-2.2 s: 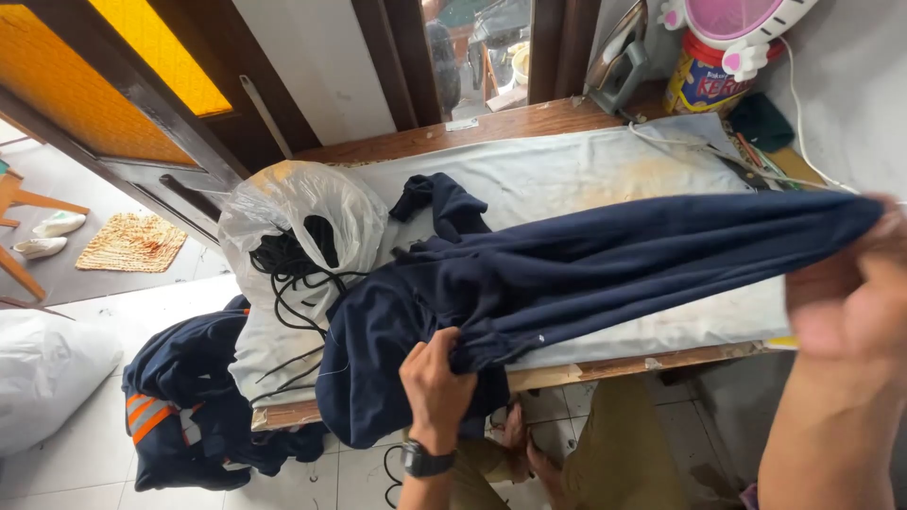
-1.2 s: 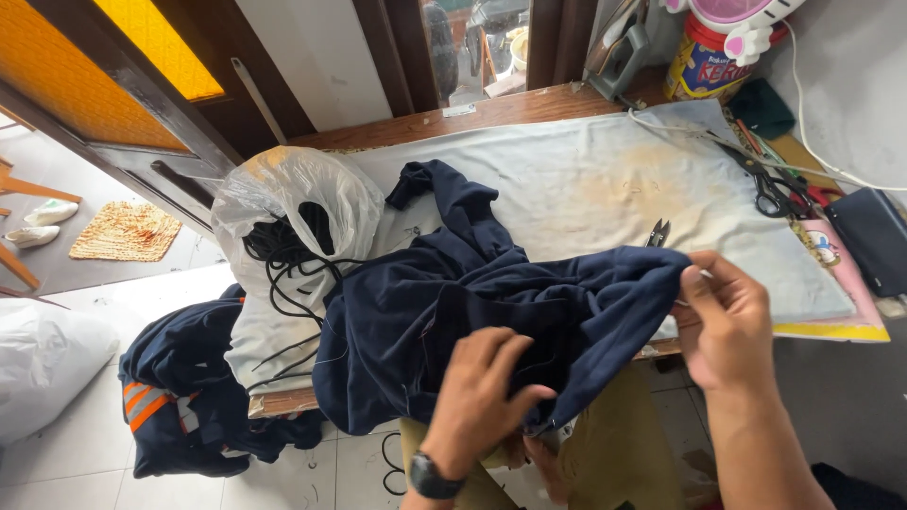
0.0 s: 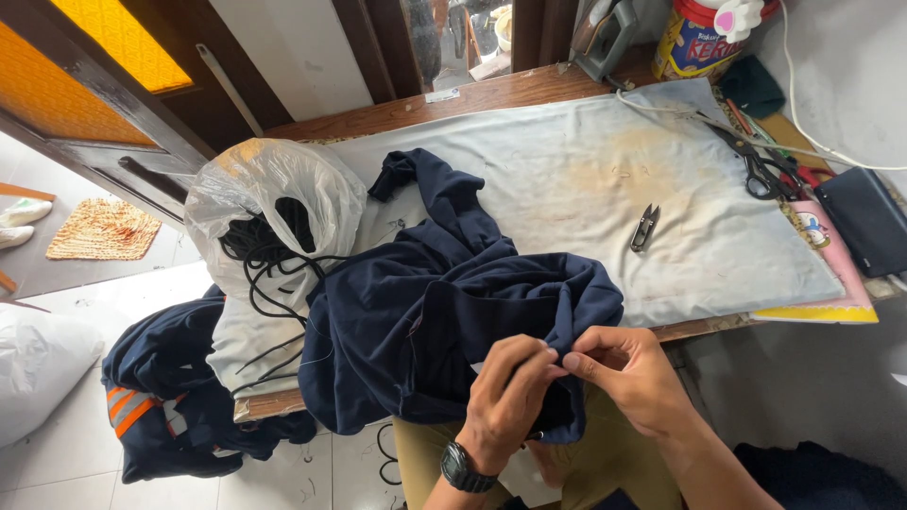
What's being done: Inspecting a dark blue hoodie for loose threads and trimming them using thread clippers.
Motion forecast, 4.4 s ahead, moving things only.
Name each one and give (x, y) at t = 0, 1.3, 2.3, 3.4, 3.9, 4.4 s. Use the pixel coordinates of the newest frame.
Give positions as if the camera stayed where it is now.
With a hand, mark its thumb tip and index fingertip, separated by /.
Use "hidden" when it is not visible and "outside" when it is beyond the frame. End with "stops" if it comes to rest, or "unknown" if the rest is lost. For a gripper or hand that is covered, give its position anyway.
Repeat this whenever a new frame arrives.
left hand: (559, 363)/(552, 358) (545, 369)/(543, 360) (549, 380)/(563, 383) (569, 380)/(545, 361) (518, 322)/(519, 327) (464, 298)/(482, 310)
right hand: (561, 360)/(567, 367) (550, 388)/(552, 375) (563, 381)/(564, 382) (620, 385)/(616, 376) (658, 367)/(648, 355) (682, 332)/(682, 313)

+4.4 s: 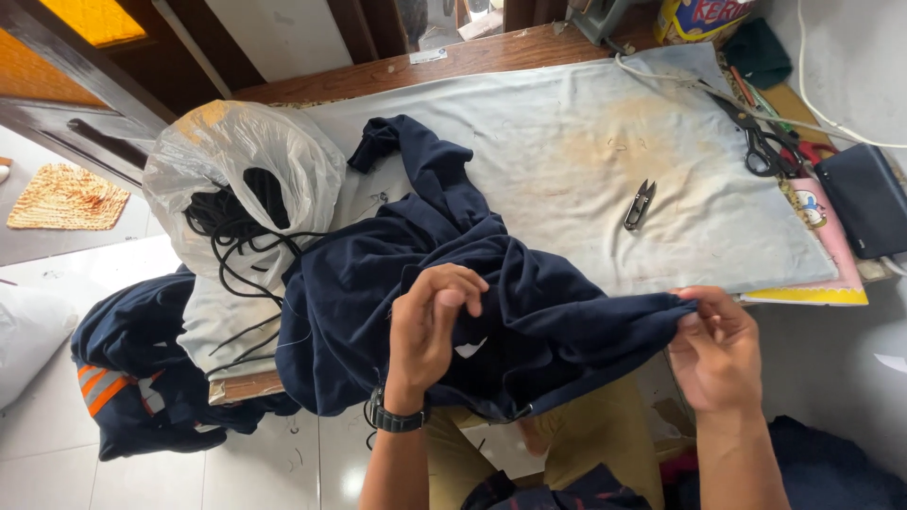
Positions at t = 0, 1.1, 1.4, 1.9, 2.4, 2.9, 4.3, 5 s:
dark blue hoodie: (432, 283) (481, 286) (481, 275) (470, 279) (469, 283) (465, 282) (450, 280) (449, 282)
left hand: (452, 289)/(472, 300) (425, 228)/(449, 207) (377, 199)/(357, 177) (436, 239)/(434, 231) (447, 302)/(461, 260) (358, 212)/(373, 203) (581, 364)/(574, 370) (554, 355)/(563, 348)
right hand: (680, 317)/(682, 298) (813, 254)/(819, 251) (767, 296)/(768, 273) (811, 281)/(819, 270) (802, 294)/(811, 284) (785, 310)/(793, 299) (588, 370)/(586, 368) (574, 385)/(571, 387)

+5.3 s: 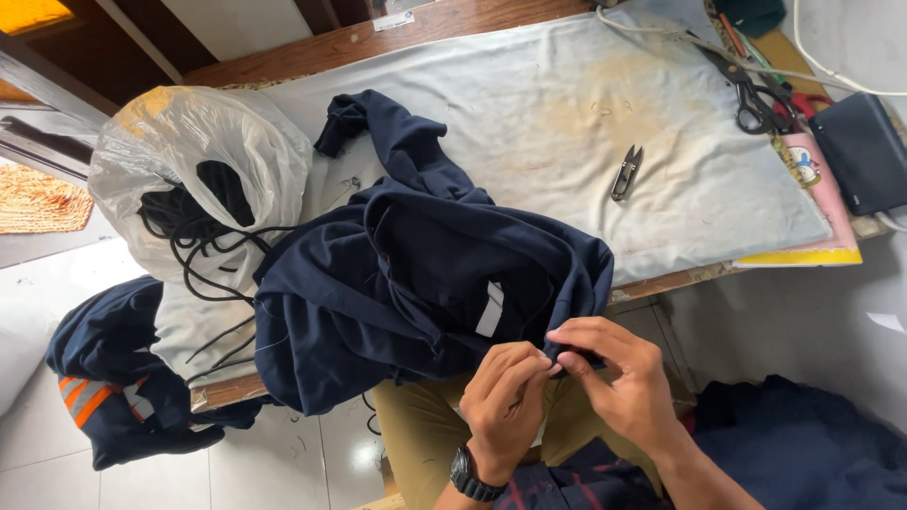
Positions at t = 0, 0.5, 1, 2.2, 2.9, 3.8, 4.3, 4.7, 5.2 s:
left hand: (545, 354)/(544, 366) (545, 360)/(551, 368) (554, 368)/(557, 352) (561, 371)/(558, 355) (580, 388)/(580, 363) (585, 387)/(573, 354) (568, 379)/(555, 343) (549, 361)/(564, 337) (540, 327)/(547, 340)
right hand: (559, 357)/(549, 340) (560, 370)/(553, 352) (570, 363)/(564, 367) (574, 367)/(574, 374) (584, 361)/(569, 358) (571, 359)/(567, 342) (578, 350)/(565, 339) (583, 348)/(571, 349) (587, 363)/(573, 363)

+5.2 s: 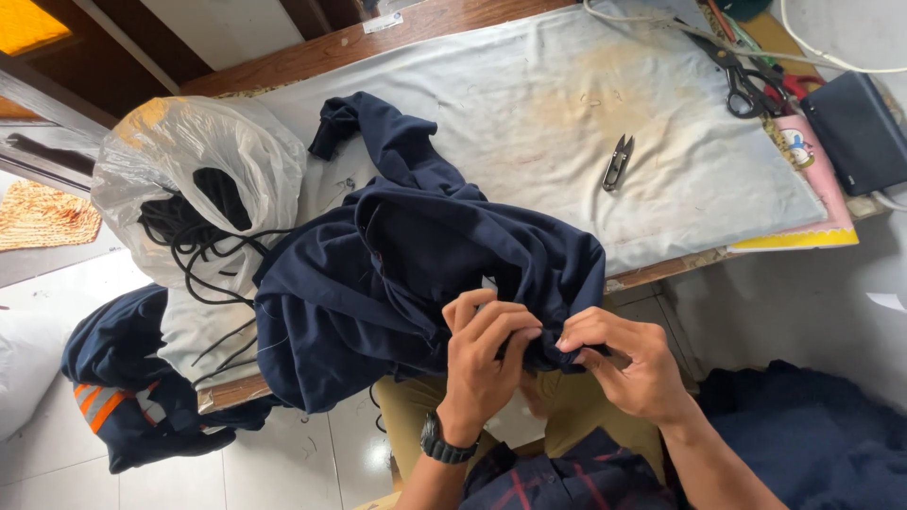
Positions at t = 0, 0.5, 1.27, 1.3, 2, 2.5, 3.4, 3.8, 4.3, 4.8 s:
left hand: (529, 318)/(536, 331) (543, 339)/(555, 334) (552, 353)/(552, 342) (553, 354)/(546, 336) (552, 358)/(562, 357) (560, 389)/(550, 352) (570, 428)/(558, 371) (556, 408)/(555, 358) (570, 377)/(561, 366) (550, 365)/(553, 356)
right hand: (574, 352)/(562, 352) (571, 348)/(571, 340) (570, 352)/(567, 352) (570, 354)/(566, 353) (566, 356)/(554, 351) (562, 352)/(558, 364) (573, 365)/(565, 362) (571, 374)/(563, 368) (577, 368)/(564, 338) (564, 356)/(551, 349)

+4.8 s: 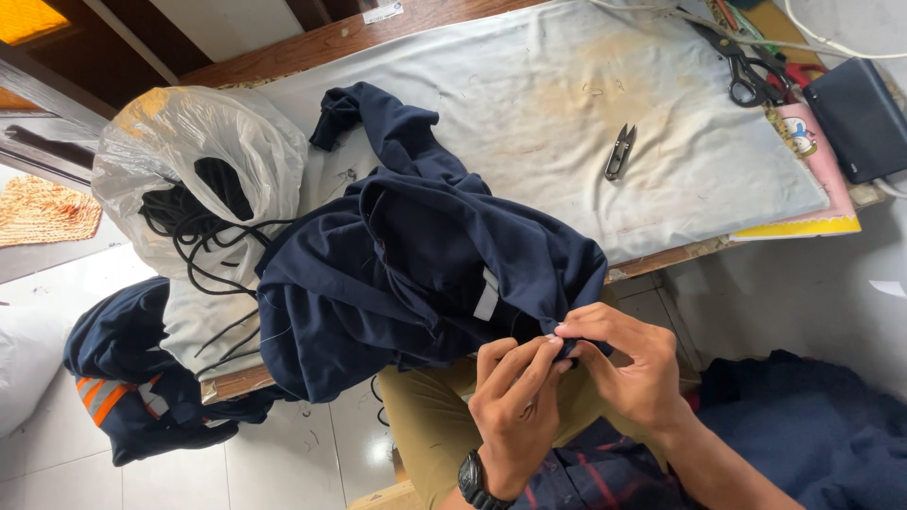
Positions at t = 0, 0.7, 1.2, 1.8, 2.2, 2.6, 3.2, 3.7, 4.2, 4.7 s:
dark blue hoodie: (418, 261) (421, 255) (422, 258) (423, 258) (422, 261) (416, 264) (405, 272) (397, 277) (397, 276) (410, 273)
left hand: (555, 351)/(559, 341) (540, 349)/(549, 339) (538, 351)/(549, 348) (533, 344)/(541, 333) (516, 342)/(532, 344) (511, 349)/(527, 360) (546, 348)/(521, 333) (542, 349)/(531, 346) (548, 351)/(548, 334) (509, 359)/(495, 346)
right hand: (569, 341)/(557, 334) (570, 341)/(563, 346) (566, 342)/(555, 338) (556, 345)/(552, 340) (544, 326)/(531, 312) (532, 343)/(539, 352) (545, 318)/(548, 332) (547, 316)/(557, 331) (589, 269)/(589, 281) (667, 192)/(655, 210)

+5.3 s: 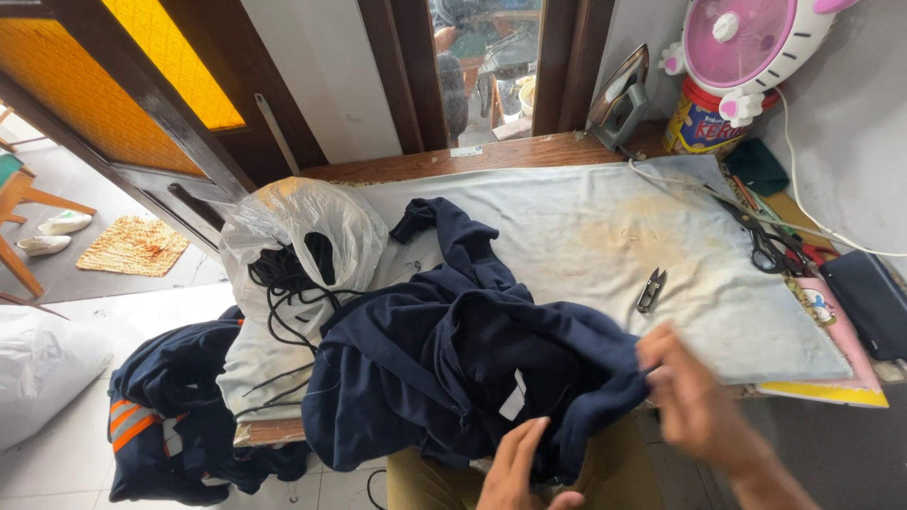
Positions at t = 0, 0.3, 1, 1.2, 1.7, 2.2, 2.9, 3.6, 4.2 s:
left hand: (584, 497)/(544, 421) (591, 464)/(596, 467) (587, 456)/(582, 466) (583, 451)/(561, 477) (584, 437)/(571, 453) (589, 438)/(552, 472) (588, 438)/(569, 468) (586, 447)/(583, 438) (574, 442)/(569, 442)
right hand: (659, 371)/(643, 376) (629, 411)/(625, 421) (585, 436)/(587, 441) (588, 443)/(581, 437) (621, 380)/(620, 401) (591, 421)/(596, 431) (597, 429)/(590, 431) (599, 431)/(609, 436) (580, 438)/(582, 438)

